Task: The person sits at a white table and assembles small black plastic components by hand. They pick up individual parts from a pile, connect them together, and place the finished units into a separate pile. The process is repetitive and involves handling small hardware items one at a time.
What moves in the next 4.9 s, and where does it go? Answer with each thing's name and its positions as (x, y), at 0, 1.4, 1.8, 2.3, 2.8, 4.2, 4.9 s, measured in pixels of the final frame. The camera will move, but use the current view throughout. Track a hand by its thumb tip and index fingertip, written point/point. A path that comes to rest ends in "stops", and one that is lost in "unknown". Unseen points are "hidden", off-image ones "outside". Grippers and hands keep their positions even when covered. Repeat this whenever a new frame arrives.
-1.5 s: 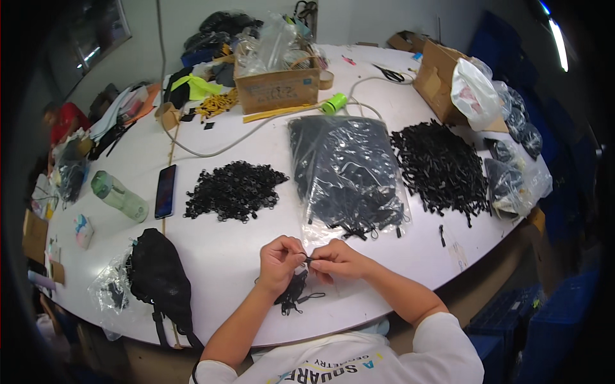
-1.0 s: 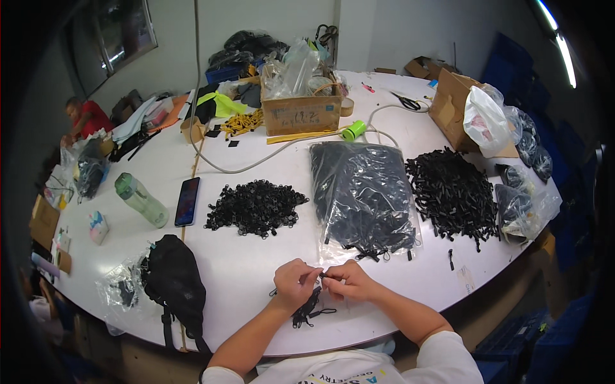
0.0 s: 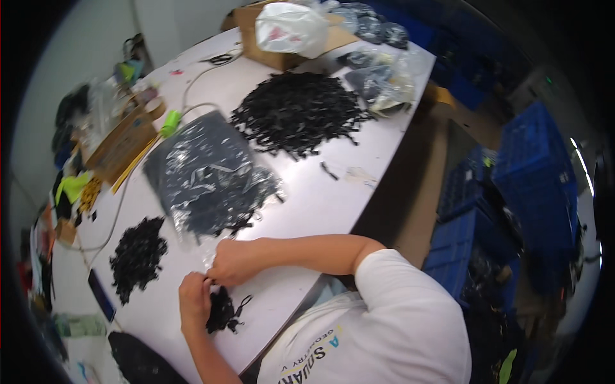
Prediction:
black cord zipper pull: hidden hidden hidden hidden hidden (224, 289) (216, 274)
left hand: (207, 281)/(206, 283) (145, 291)/(152, 287) (206, 303)/(186, 296) (208, 292)/(196, 292) (202, 288)/(196, 288) (217, 294)/(212, 289) (204, 274)/(208, 283)
right hand: (221, 282)/(225, 272) (230, 189)/(223, 169) (229, 288)/(223, 279) (224, 270)/(219, 275) (218, 287)/(224, 282) (223, 288)/(227, 289) (221, 281)/(222, 273)

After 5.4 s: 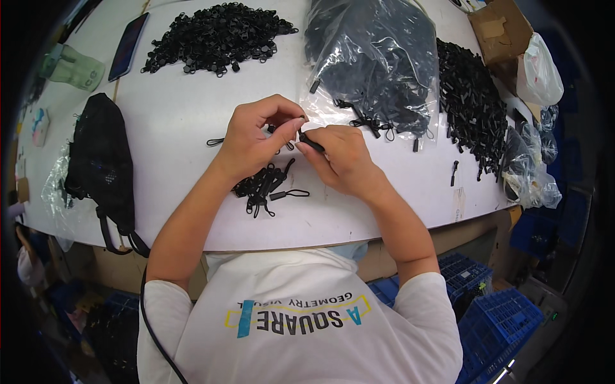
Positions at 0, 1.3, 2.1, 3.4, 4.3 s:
black cord zipper pull: (310, 143) (327, 142) hidden (371, 126) hidden
black cord zipper pull: (276, 128) (276, 128) (276, 128) (276, 128) (302, 143)
left hand: (298, 125)/(303, 118) (310, 133)/(313, 132) (304, 187)/(315, 175) (265, 118)/(268, 104) (251, 126)/(252, 116)
right hand: (300, 148)/(308, 140) (312, 141)/(323, 142) (308, 189)/(321, 198) (367, 132)/(379, 121) (300, 140)/(288, 135)

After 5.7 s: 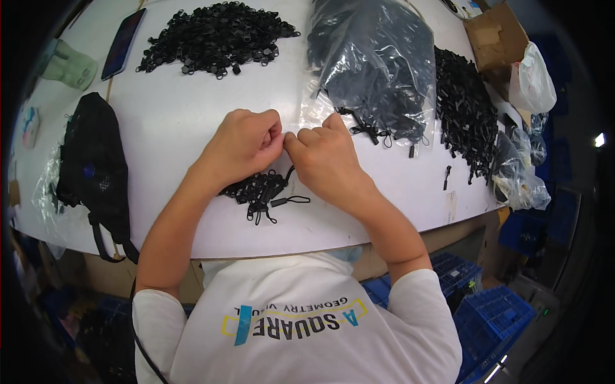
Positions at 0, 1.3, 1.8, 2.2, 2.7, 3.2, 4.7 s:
black cord zipper pull: hidden (301, 133) (275, 140) (265, 138) (295, 133) (295, 129) (274, 123)
left hand: (277, 140)/(271, 137) (291, 129)/(283, 136) (274, 127)/(266, 140) (267, 122)/(260, 134) (282, 114)/(287, 108) (277, 131)/(293, 117) (265, 121)/(251, 123)
right hand: (300, 155)/(299, 155) (292, 140)/(299, 135) (275, 153)/(290, 153) (274, 153)/(292, 152) (284, 138)/(292, 136) (291, 136)/(301, 134) (292, 141)/(306, 144)

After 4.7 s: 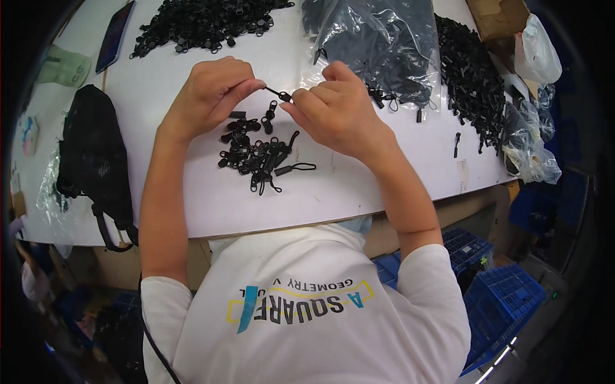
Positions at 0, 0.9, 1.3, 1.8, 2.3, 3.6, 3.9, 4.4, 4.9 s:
handful of black zipper sliders: (250, 154) (233, 157) (241, 138) (291, 111) (289, 96) (270, 106) (261, 98) (260, 98) (239, 82)
left hand: (262, 88)/(247, 91) (179, 40)/(193, 51) (200, 37)/(200, 53) (224, 40)/(214, 58) (232, 42)/(259, 54) (261, 68)/(290, 84) (249, 66)/(282, 76) (257, 72)/(277, 80) (242, 56)/(260, 58)
right hand: (292, 108)/(307, 109) (229, 171)/(216, 108) (243, 148)/(244, 130) (277, 87)/(293, 110) (286, 82)/(289, 102) (274, 124)/(272, 104) (266, 114)/(262, 107) (273, 102)/(273, 89) (263, 154)/(261, 143)

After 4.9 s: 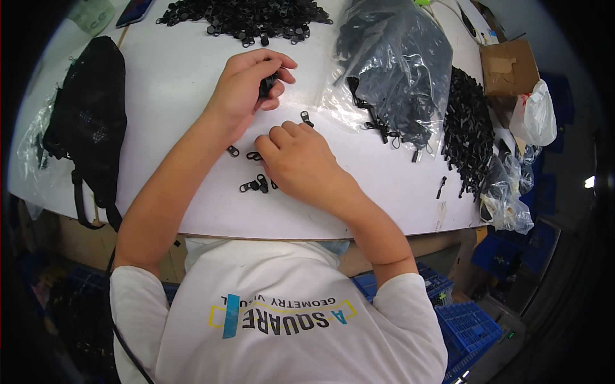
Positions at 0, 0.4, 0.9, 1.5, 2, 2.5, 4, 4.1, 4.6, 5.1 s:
handful of black zipper sliders: (268, 84) (266, 81) (264, 76) (271, 86) (283, 95) (274, 86) hidden hidden (289, 113) (289, 104)
black cord zipper pull: hidden hidden hidden (302, 104) (310, 106) (308, 110) (316, 112) (315, 113) (327, 124) (312, 114)
black zipper slider: hidden hidden (287, 89) (296, 104) (300, 107) (304, 111) hidden hidden hidden (311, 111)
left hand: (278, 58)/(293, 66) (288, 71)/(289, 85) (293, 80)/(288, 86) (299, 93)/(284, 98) (316, 93)/(300, 106) (303, 79)/(297, 98) (302, 111)/(317, 98) (297, 106)/(308, 98) (323, 117)/(319, 113) (300, 103)/(298, 102)
right hand: (266, 161)/(268, 150) (277, 143)/(280, 139) (321, 100)/(318, 106) (311, 118)/(310, 109) (305, 114)/(313, 110) (302, 117)/(317, 120) (306, 116)/(317, 116) (306, 117)/(317, 118) (310, 124)/(321, 127) (309, 120)/(322, 128)

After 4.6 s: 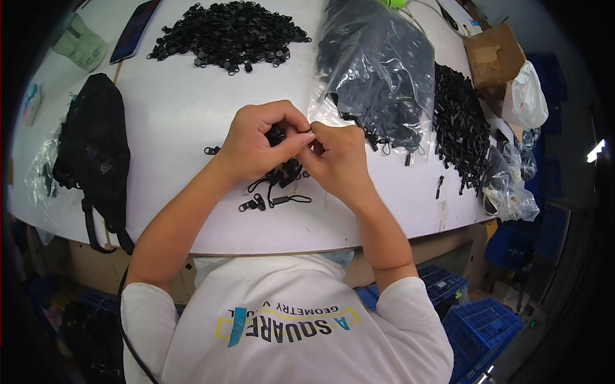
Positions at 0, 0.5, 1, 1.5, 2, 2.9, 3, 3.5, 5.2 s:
handful of black zipper sliders: (276, 134) (276, 126) (276, 118) (256, 114) (256, 99) (255, 121) (255, 124) (257, 130) (269, 156)
black cord zipper pull: (313, 140) (300, 132) (300, 127) (299, 124) hidden hidden hidden hidden hidden
black zipper slider: hidden (299, 129) (301, 127) (315, 132) hidden hidden hidden hidden hidden
black cord zipper pull: (261, 181) (261, 181) (261, 181) (261, 181) (261, 181) (265, 174) (294, 166) (312, 127) (310, 136)
left hand: (307, 135)/(304, 131) (288, 123)/(284, 123) (296, 121)/(291, 124) (280, 113)/(270, 118) (270, 99)/(272, 107) (274, 105)/(271, 110) (271, 108)/(279, 111) (276, 110)/(280, 119) (289, 132)/(299, 122)
right hand: (298, 142)/(309, 144) (298, 138)/(311, 144) (301, 135)/(314, 140) (308, 137)/(324, 131) (383, 119)/(379, 109) (277, 182)/(274, 175) (299, 166)/(304, 162) (317, 123)/(305, 127) (299, 141)/(296, 137)

